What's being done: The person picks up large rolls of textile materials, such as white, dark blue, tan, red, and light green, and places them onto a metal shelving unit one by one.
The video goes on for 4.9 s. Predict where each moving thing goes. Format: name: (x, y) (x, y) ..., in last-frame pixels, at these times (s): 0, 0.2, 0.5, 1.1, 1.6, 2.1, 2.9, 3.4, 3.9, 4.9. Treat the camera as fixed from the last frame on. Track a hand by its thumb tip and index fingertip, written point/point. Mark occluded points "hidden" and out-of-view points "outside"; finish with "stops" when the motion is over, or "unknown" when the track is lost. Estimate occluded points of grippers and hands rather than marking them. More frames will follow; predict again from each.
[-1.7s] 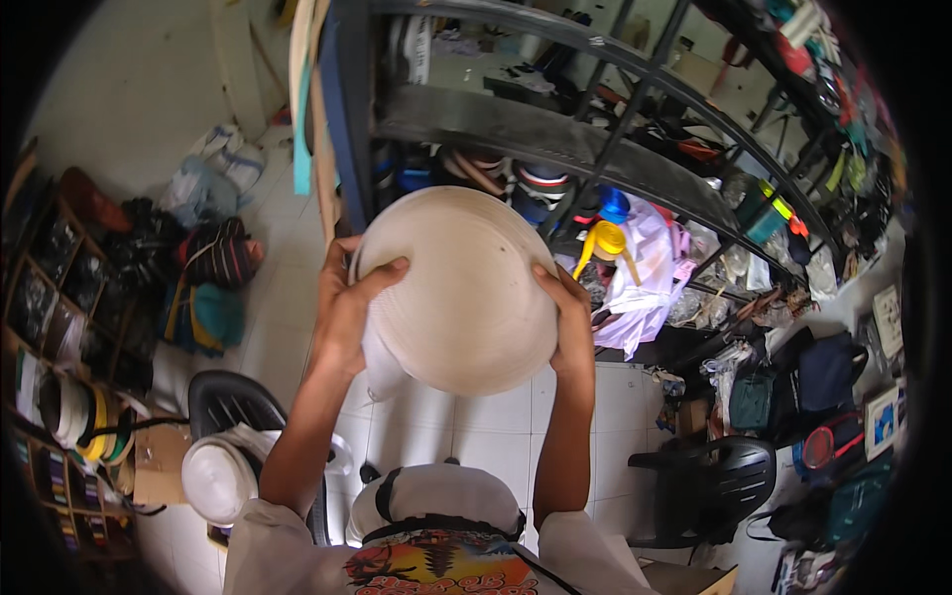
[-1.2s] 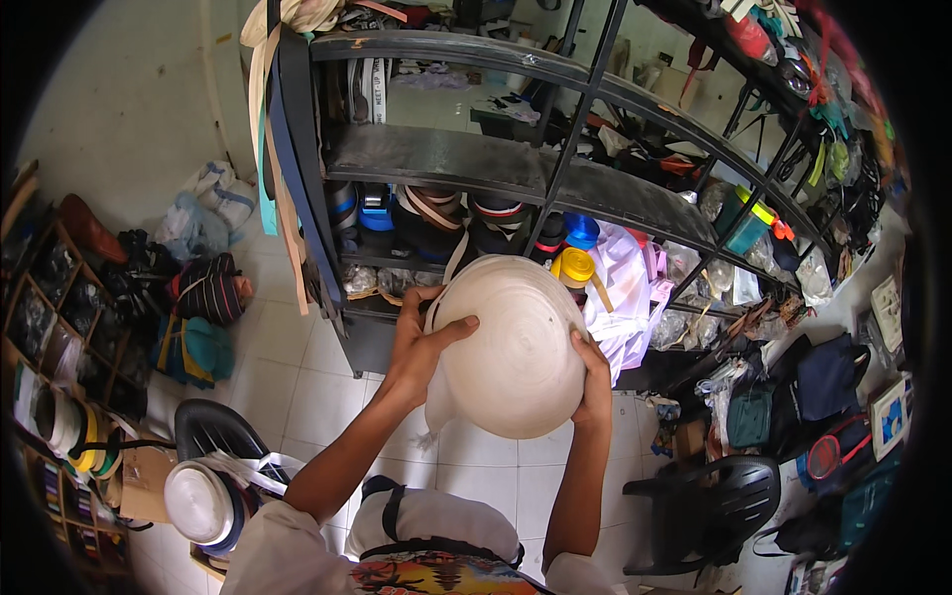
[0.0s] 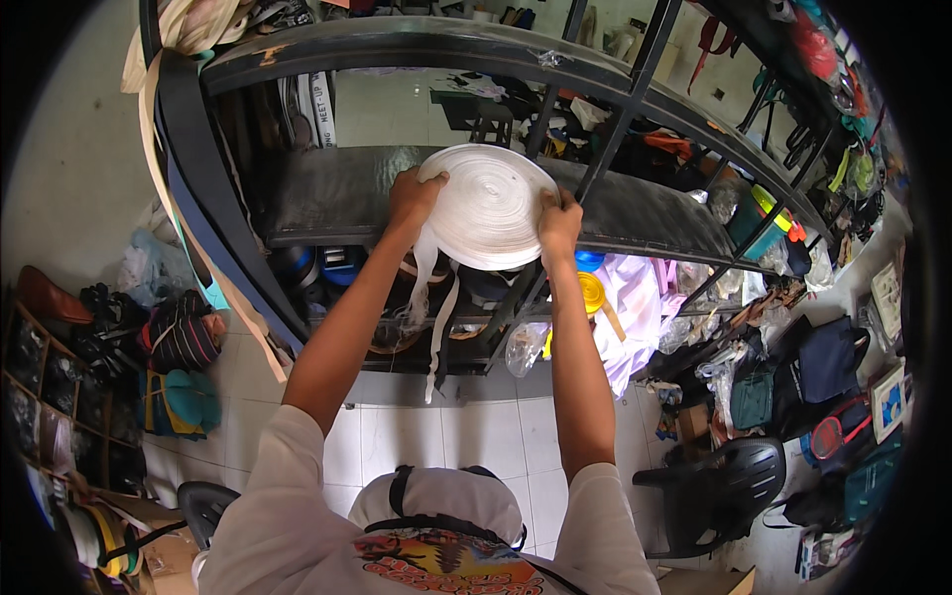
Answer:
smaller white webbing roll: (485, 202) (493, 191) stops
left hand: (447, 176)/(437, 176) (451, 168)/(437, 165) (444, 159)/(431, 151) (449, 283)/(443, 267) (334, 484)/(327, 480) (312, 594)/(315, 591) (266, 594)/outside outside (259, 593)/outside outside
right hand: (551, 193)/(555, 187) (546, 182)/(549, 174) (542, 169)/(544, 155) (491, 280)/(496, 274) (330, 455)/(324, 450) (314, 567)/(300, 561) (226, 531)/(215, 529) (218, 536)/(210, 534) (248, 529)/(238, 526) (271, 570)/(273, 550)

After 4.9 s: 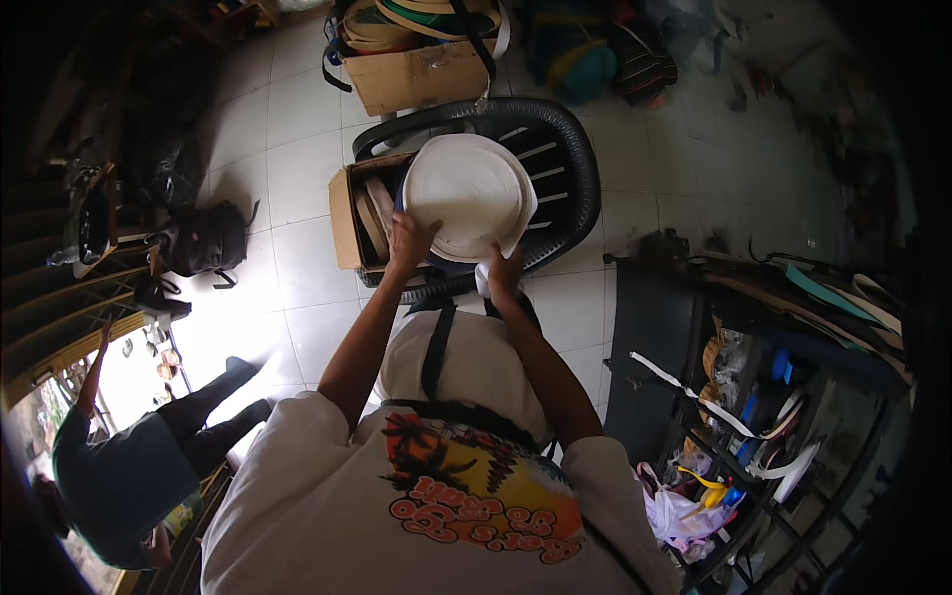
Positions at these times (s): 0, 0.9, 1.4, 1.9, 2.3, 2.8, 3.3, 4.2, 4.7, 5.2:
large off-white webbing roll with frayed end: (467, 195) (468, 189) (497, 181) (613, 178) (726, 302) (769, 431) (772, 365) (775, 246) (774, 421) (757, 480)
left hand: (441, 224)/(404, 214) (434, 181)/(408, 180) (454, 203)/(457, 190) (540, 186)/(533, 168) (659, 279)/(645, 240) (732, 345)/(732, 295) (755, 325)/(760, 279) (754, 275)/(752, 231) (746, 376)/(746, 329) (738, 417)/(736, 378)
right hand: (491, 242)/(512, 239) (504, 229)/(512, 219) (550, 224)/(560, 213) (637, 285)/(651, 270) (675, 368)/(661, 367) (680, 465)/(686, 470) (589, 430)/(611, 418) (561, 483)/(574, 478) (743, 459)/(756, 431) (759, 474)/(767, 451)

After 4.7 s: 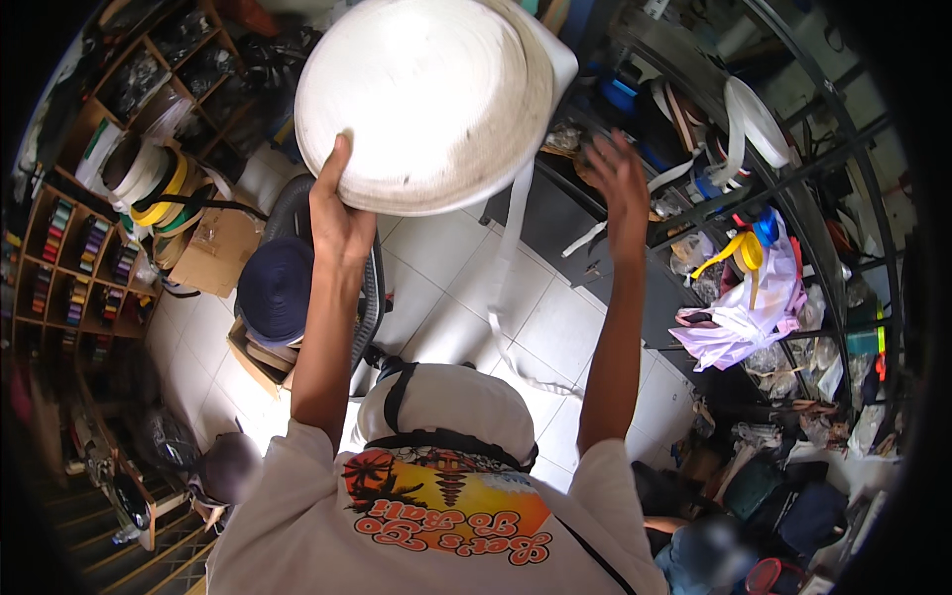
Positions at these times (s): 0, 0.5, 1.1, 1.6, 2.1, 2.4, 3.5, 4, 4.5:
large off-white webbing roll with frayed end: (424, 101) (521, 133) (615, 143) (653, 132) (677, 142) (693, 177) (687, 214) (699, 190) (706, 182)
left hand: (341, 140)/(353, 125) (450, 152)/(450, 144) (555, 133)/(553, 131) (603, 117)/(597, 121) (622, 127)/(624, 133) (615, 146)/(626, 145) (679, 157)/(675, 153) (659, 126)/(656, 132) (655, 119)/(661, 129)
right hand: (618, 169)/(609, 142) (637, 146)/(630, 131) (706, 213)/(697, 206) (699, 214)/(704, 197) (684, 199)/(719, 215) (708, 216)/(727, 230) (714, 280)/(717, 285) (716, 263)/(734, 271) (723, 268)/(737, 266)

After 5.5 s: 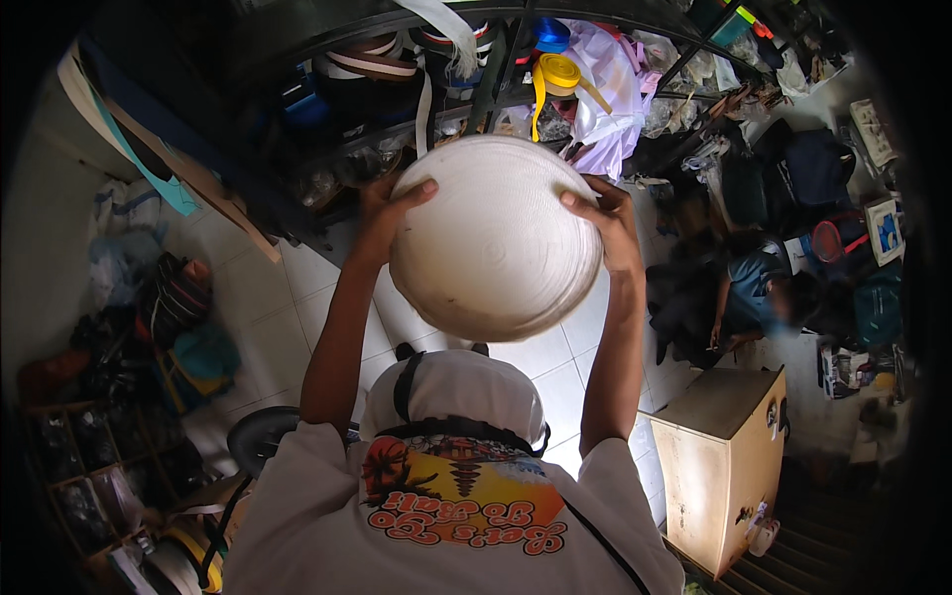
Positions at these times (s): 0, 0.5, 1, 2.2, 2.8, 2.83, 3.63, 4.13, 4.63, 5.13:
large off-white webbing roll with frayed end: (495, 237) (446, 148) (426, 141) (393, 75) (394, 70) (394, 70) (393, 51) (405, 49) (437, 65) (498, 119)
left hand: (434, 185)/(428, 177) (344, 138)/(352, 139) (321, 150)/(335, 142) (302, 138)/(324, 111) (300, 130)/(323, 106) (299, 129)/(322, 105) (289, 111)/(314, 85) (301, 112)/(328, 86) (326, 117)/(355, 90) (363, 123)/(376, 92)
right hand: (560, 208)/(563, 191) (574, 198)/(579, 184) (584, 211)/(574, 175) (566, 271)/(597, 253) (526, 315)/(543, 305) (525, 318)/(540, 309) (541, 305)/(555, 294) (512, 327)/(512, 316) (538, 135)/(591, 92) (565, 136)/(593, 91)

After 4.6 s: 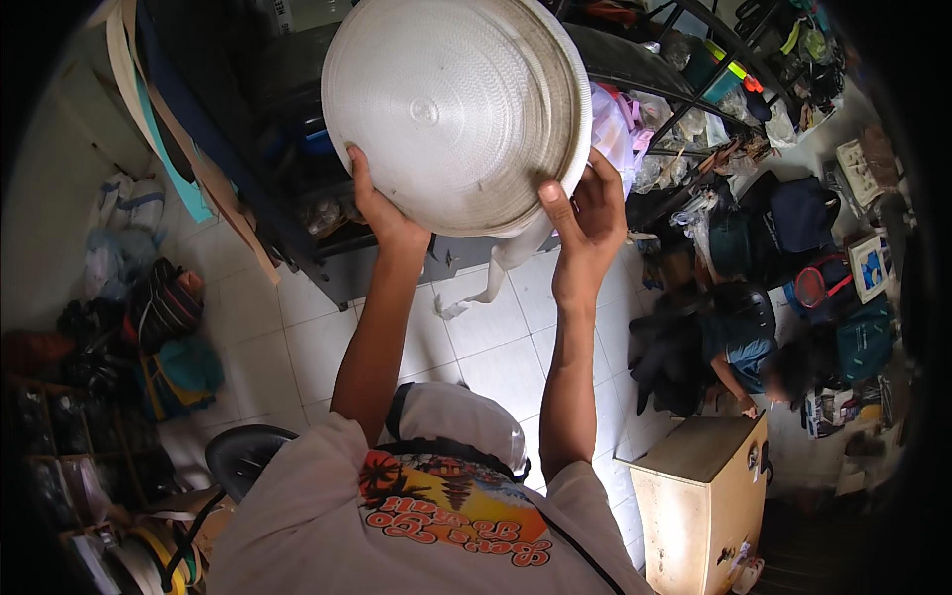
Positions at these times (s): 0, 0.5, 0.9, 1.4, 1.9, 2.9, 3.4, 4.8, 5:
large off-white webbing roll with frayed end: (454, 112) (501, 164) (504, 188) (476, 118) (504, 160) (501, 171) (486, 137) (442, 117) (431, 104)
left hand: (350, 147)/(375, 125) (382, 156)/(394, 129) (418, 161)/(407, 147) (377, 152)/(380, 155) (378, 165)/(408, 157) (409, 224)/(426, 202) (396, 151)/(393, 145) (347, 134)/(363, 130) (328, 128)/(341, 122)
right hand: (535, 180)/(582, 145) (557, 182)/(584, 143) (580, 206)/(600, 157) (541, 190)/(588, 173) (591, 164)/(619, 137) (585, 211)/(613, 190) (597, 167)/(623, 144) (557, 155)/(596, 133) (540, 156)/(593, 132)

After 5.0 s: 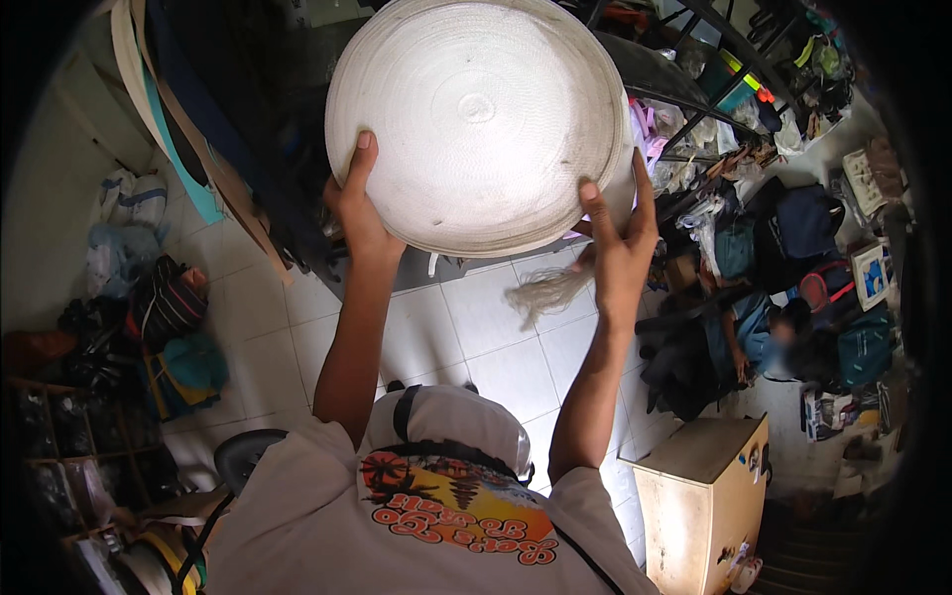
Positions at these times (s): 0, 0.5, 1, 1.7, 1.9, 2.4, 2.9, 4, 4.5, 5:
smaller white webbing roll: (502, 26) (502, 26) (502, 26) (502, 26) (502, 26) (502, 26) (502, 26) (502, 26) (502, 26) (517, 10)
large off-white webbing roll with frayed end: (478, 119) (469, 164) (483, 9) (466, 15) (461, 15) (432, 0) (351, 30) (372, 39) stops
left hand: (368, 136)/(375, 129) (395, 182)/(387, 176) outside/(423, 8) (415, 10)/(402, 22) (411, 8)/(399, 21) (359, 2)/(354, 11) (287, 37)/(288, 42) (309, 55)/(293, 63) (470, 52)/(454, 34) outside
right hand: (588, 182)/(633, 157) (547, 193)/(570, 180) (550, 19)/(562, 44) (528, 17)/(549, 43) (521, 23)/(539, 46) (508, 3)/(515, 17) (425, 16)/(431, 27) (441, 28)/(462, 36) (475, 53)/(476, 50) (538, 22)/(547, 27)

